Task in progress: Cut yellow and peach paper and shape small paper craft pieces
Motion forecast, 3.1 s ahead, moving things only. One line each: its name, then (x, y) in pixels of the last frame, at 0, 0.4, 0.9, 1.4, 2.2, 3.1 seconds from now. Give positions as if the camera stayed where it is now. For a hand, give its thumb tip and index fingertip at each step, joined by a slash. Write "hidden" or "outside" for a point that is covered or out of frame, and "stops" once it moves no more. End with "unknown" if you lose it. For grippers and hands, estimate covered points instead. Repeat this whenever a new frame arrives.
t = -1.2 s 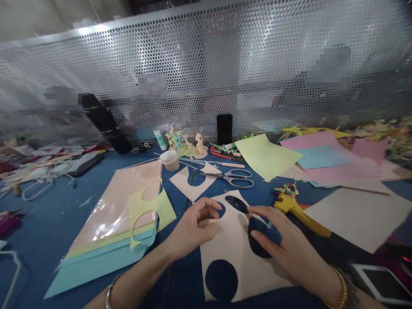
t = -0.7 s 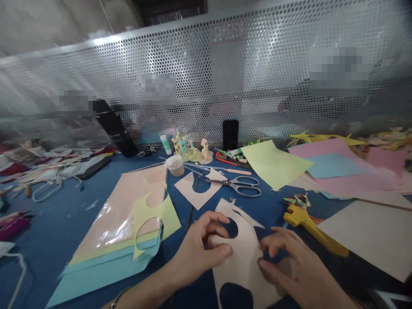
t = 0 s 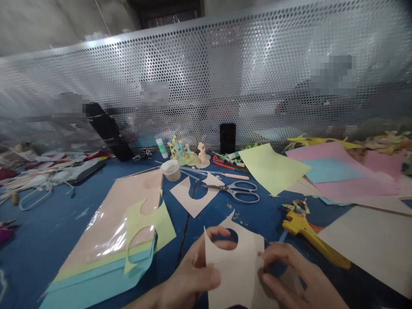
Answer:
peach paper sheet with four round holes: (238, 268) (242, 262) (229, 250) (226, 254) (223, 265) (220, 215)
large silver scissors: (226, 188) (226, 188) (226, 188) (226, 188) (226, 186) (270, 237)
left hand: (220, 280)/(223, 238) (235, 260)/(241, 252) (213, 233)/(214, 244) (213, 228)/(210, 247) (214, 235)/(214, 240) (216, 222)/(213, 213)
right hand: (267, 270)/(267, 269) (266, 270)/(268, 274) (271, 267)/(267, 273) (270, 258)/(263, 260) (240, 186)/(241, 180) (272, 258)/(268, 285)

